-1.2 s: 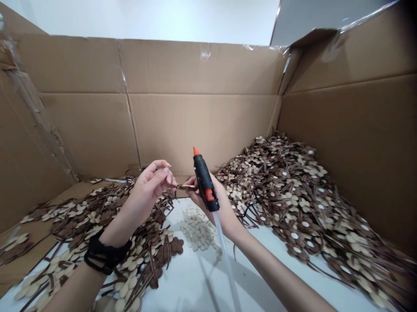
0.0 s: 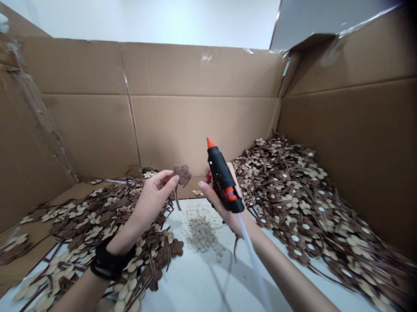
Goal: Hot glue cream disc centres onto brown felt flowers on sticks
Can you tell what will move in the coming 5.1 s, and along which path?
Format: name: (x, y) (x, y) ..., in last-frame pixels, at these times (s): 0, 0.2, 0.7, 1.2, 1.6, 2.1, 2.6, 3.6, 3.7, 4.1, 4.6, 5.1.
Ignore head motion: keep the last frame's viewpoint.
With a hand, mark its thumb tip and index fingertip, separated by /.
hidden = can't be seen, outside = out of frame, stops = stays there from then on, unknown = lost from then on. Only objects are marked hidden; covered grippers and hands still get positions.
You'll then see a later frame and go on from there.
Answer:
black and orange hot glue gun: (223, 179) (222, 173) (221, 176) (221, 176) (223, 170) (217, 173) (237, 163) (211, 177) (211, 177) (210, 178) (211, 178) (268, 156)
brown felt flower with stem: (182, 174) (176, 170) (179, 172) (180, 172) (182, 173) (195, 181) (211, 166) (194, 185) (193, 186) (192, 187) (191, 188) (248, 133)
small cream disc: hidden hidden hidden hidden hidden hidden hidden (189, 187) (189, 188) (189, 189) (189, 188) (249, 133)
left hand: (181, 176)/(183, 175) (177, 172)/(179, 170) (182, 174)/(184, 171) (181, 174)/(184, 170) (186, 176)/(188, 174) (191, 185)/(193, 182) (181, 219)/(183, 221) (191, 186)/(185, 190) (191, 186)/(184, 191) (190, 187)/(180, 189) (183, 182)/(179, 175) (145, 226)/(149, 227)
right hand: (200, 184)/(207, 177) (216, 175)/(210, 188) (218, 171)/(215, 196) (217, 169)/(219, 198) (210, 171)/(209, 181) (205, 178)/(201, 177) (221, 166)/(220, 164) (198, 183)/(198, 187) (197, 183)/(197, 187) (197, 184)/(195, 187) (198, 183)/(195, 185) (251, 151)/(245, 155)

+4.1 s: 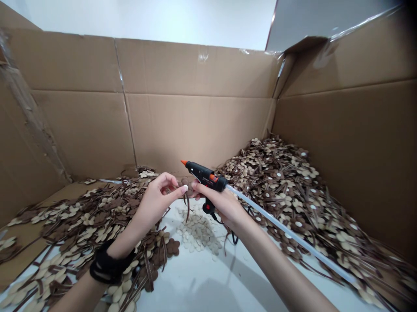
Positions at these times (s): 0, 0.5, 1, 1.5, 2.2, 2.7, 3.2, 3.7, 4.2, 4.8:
black and orange hot glue gun: (206, 178) (207, 177) (263, 155) (254, 158) (208, 176) (206, 182) (211, 180) (216, 179) (214, 179) (204, 178)
brown felt flower with stem: (188, 186) (186, 187) (243, 133) hidden hidden hidden hidden hidden hidden hidden
brown felt flower with stem: hidden hidden hidden hidden (169, 190) (175, 187) (173, 181) (172, 179) (172, 180) (183, 186)
small cream disc: (185, 188) (184, 187) (244, 133) hidden hidden hidden hidden hidden hidden hidden
left hand: (186, 186)/(176, 188) (179, 182)/(175, 174) (140, 227)/(144, 227) (142, 217)/(149, 212) (170, 188)/(171, 189) (174, 188)/(177, 188) (173, 184)/(177, 175) (176, 183)/(174, 170) (178, 185)/(177, 172) (181, 189)/(174, 159)
right hand: (193, 183)/(191, 187) (194, 182)/(191, 185) (246, 150)/(240, 154) (241, 150)/(238, 153) (192, 183)/(190, 184) (185, 192)/(193, 192) unknown

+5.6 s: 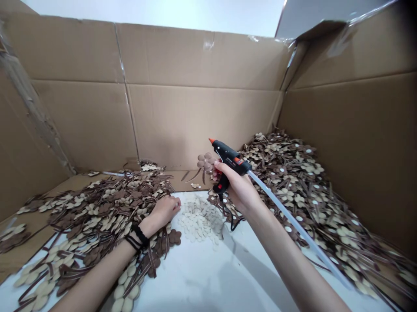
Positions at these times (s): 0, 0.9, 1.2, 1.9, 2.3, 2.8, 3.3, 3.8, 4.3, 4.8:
black and orange hot glue gun: (229, 159) (210, 170) (209, 170) (222, 171) (264, 149) (226, 172) (217, 179) (217, 177) (212, 169) (236, 158)
brown felt flower with stem: (206, 162) (192, 179) (191, 180) (202, 184) hidden hidden hidden hidden hidden hidden
brown felt flower with stem: hidden hidden hidden hidden hidden (163, 172) (170, 182) (174, 178) (190, 179) (208, 165)
small cream disc: hidden (189, 180) (188, 180) (200, 185) hidden hidden hidden hidden hidden hidden
left hand: (179, 208)/(180, 210) (191, 179)/(184, 183) (191, 179)/(179, 181) (154, 195)/(158, 192) (157, 194)/(156, 195) (163, 164)/(158, 167) (176, 168)/(173, 172) (176, 166)/(178, 170) (183, 171)/(183, 177) (181, 175)/(185, 180)
right hand: (215, 162)/(215, 162) (198, 176)/(195, 180) (197, 177)/(194, 180) (219, 178)/(218, 178) (250, 143)/(245, 145) (226, 164)/(215, 189) (217, 169)/(213, 199) (213, 168)/(221, 194) (201, 173)/(200, 185) (219, 162)/(219, 166)

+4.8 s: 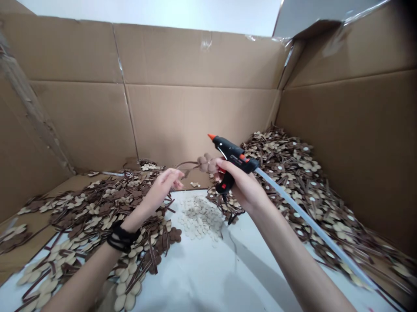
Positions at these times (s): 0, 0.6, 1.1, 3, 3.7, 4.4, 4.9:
black and orange hot glue gun: (233, 156) (225, 163) (215, 169) (217, 167) (217, 167) (243, 166) (232, 172)
brown felt flower with stem: (207, 164) (201, 175) (198, 185) (196, 182) (194, 181) (187, 173) (188, 174)
small cream disc: hidden hidden (192, 185) (191, 179) (194, 181) (183, 173) (185, 174)
left hand: (180, 174)/(184, 179) (183, 209)/(183, 210) (194, 184)/(189, 186) (188, 177)/(190, 179) (189, 176)/(185, 171) (185, 173)/(189, 169) (187, 174)/(190, 169)
right hand: (216, 160)/(217, 165) (209, 168)/(209, 172) (203, 177)/(202, 186) (203, 173)/(201, 182) (202, 174)/(203, 183) (246, 159)/(225, 185) (228, 165)/(229, 193)

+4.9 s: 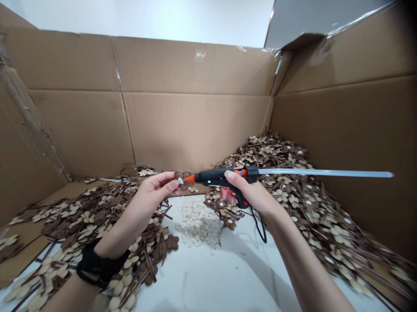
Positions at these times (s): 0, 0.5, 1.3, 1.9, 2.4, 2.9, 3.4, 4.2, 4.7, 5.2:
black and orange hot glue gun: (225, 178) (226, 179) (204, 177) (203, 178) (202, 177) (199, 180) (207, 173) (212, 186) (229, 176) (247, 174)
brown felt flower with stem: (183, 180) (183, 181) (187, 184) (188, 185) (189, 186) (186, 189) (184, 182) (202, 210) hidden hidden
small cream disc: (180, 180) (181, 181) (187, 186) (188, 187) (189, 187) (186, 191) (182, 181) (203, 209) hidden hidden
left hand: (182, 180)/(185, 175) (183, 181)/(186, 178) (188, 186)/(183, 186) (188, 187)/(183, 185) (190, 189)/(187, 183) (188, 191)/(183, 188) (183, 182)/(178, 176) (149, 213)/(159, 211) (161, 196)/(161, 199) (172, 185)/(169, 190)
right hand: (221, 171)/(224, 198) (217, 174)/(230, 197) (193, 186)/(196, 189) (192, 187)/(199, 194) (193, 188)/(196, 194) (191, 191)/(192, 196) (194, 180)/(189, 182) (211, 207)/(211, 207) (228, 185)/(232, 187) (242, 177)/(245, 182)

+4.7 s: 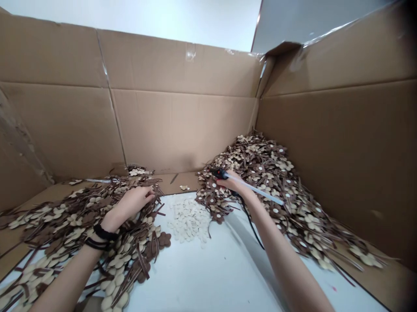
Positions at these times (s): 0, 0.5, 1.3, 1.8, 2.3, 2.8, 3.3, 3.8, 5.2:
black and orange hot glue gun: (219, 173) (235, 171) (218, 176) (221, 183) (214, 161) (199, 172) (219, 159) (212, 163) (198, 172)
brown felt flower with stem: hidden (163, 188) (166, 182) (169, 188) (168, 179) (177, 184) (196, 166) (190, 171) (176, 185)
left hand: (154, 195)/(154, 198) (164, 184)/(161, 189) (162, 171)/(166, 185) (167, 179)/(168, 192) (167, 174)/(168, 178) (169, 176)/(177, 183) (180, 218)/(181, 219) (177, 214)/(179, 217) (176, 182)/(163, 179)
right hand: (218, 182)/(221, 184) (230, 175)/(234, 179) (213, 185)/(208, 197) (217, 193)/(215, 202) (203, 167)/(202, 174) (186, 180)/(190, 187) (204, 163)/(206, 166) (198, 168)/(198, 168) (184, 180)/(181, 179)

